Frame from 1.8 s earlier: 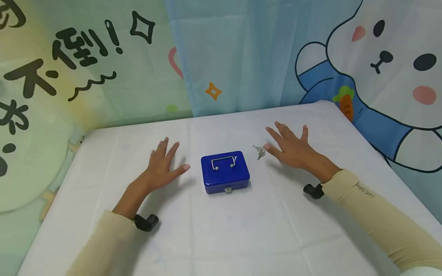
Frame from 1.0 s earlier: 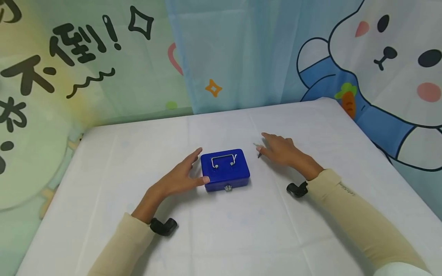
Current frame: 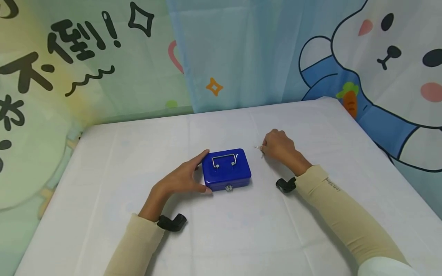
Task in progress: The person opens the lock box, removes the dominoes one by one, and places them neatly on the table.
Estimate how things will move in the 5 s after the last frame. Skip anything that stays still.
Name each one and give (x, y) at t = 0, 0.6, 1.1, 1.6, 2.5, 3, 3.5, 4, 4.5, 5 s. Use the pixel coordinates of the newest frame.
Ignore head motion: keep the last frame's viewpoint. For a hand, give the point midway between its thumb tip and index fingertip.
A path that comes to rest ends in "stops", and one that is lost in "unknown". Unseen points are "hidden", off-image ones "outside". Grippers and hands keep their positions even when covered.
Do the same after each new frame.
small silver keys on a ring: (262, 150) (260, 154) (260, 155) (263, 158) (262, 152) (263, 155) (260, 159) (258, 162) (248, 169) (241, 185)
right hand: (271, 149) (269, 153) (271, 155) (270, 154) (270, 146) (268, 147) (264, 154) (265, 163) (257, 173) (248, 186)

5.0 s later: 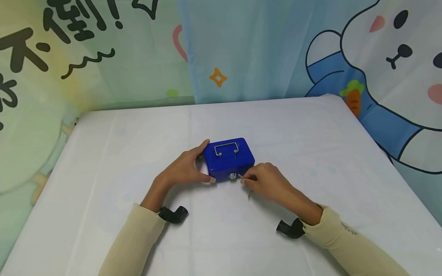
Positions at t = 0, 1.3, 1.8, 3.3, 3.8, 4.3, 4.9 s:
small silver keys on a ring: (244, 180) (234, 176) (234, 174) (232, 178) (234, 174) stops
right hand: (251, 181) (250, 180) (247, 177) (239, 178) (263, 180) (252, 154) (250, 158)

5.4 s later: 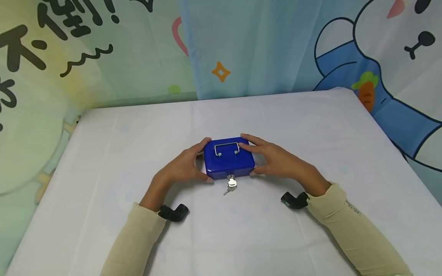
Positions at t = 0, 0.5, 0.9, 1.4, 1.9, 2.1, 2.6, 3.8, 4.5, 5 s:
left hand: (221, 158) (220, 157) (220, 157) (217, 151) (216, 145) (214, 142) (213, 140) (215, 151) stops
right hand: (253, 158) (253, 159) (254, 158) (255, 153) (254, 143) (255, 138) (260, 134) (265, 135) (241, 145) (232, 157)

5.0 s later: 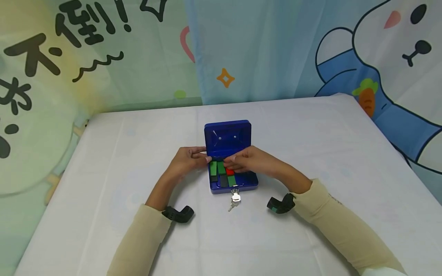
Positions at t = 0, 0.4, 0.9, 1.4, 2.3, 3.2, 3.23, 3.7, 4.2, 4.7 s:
red domino: (230, 171) (232, 179) (231, 179) (231, 179) (236, 168) (266, 157) (266, 156) (271, 159) stops
right hand: (236, 160) (239, 162) (239, 165) (235, 169) (241, 160) (272, 150) (273, 150) (277, 151) (279, 152) (279, 145)

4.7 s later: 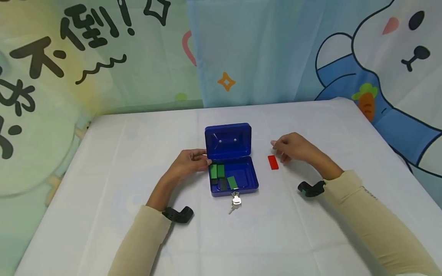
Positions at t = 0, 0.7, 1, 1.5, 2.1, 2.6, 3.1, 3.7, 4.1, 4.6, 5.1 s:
right hand: (279, 148) (275, 140) (265, 140) (245, 158) (238, 168) (235, 169) (235, 174) (233, 182) stops

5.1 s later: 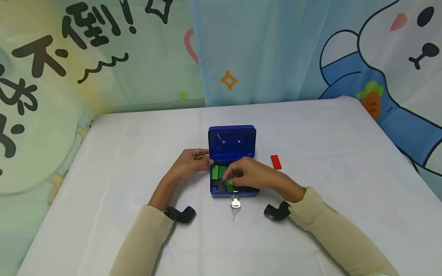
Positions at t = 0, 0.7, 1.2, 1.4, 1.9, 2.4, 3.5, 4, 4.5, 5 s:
green domino: (230, 186) (231, 177) (233, 174) (235, 174) (244, 170) (269, 156) (292, 158) stops
right hand: (235, 180) (236, 168) (241, 165) (242, 165) (252, 162) (276, 149) (298, 150) stops

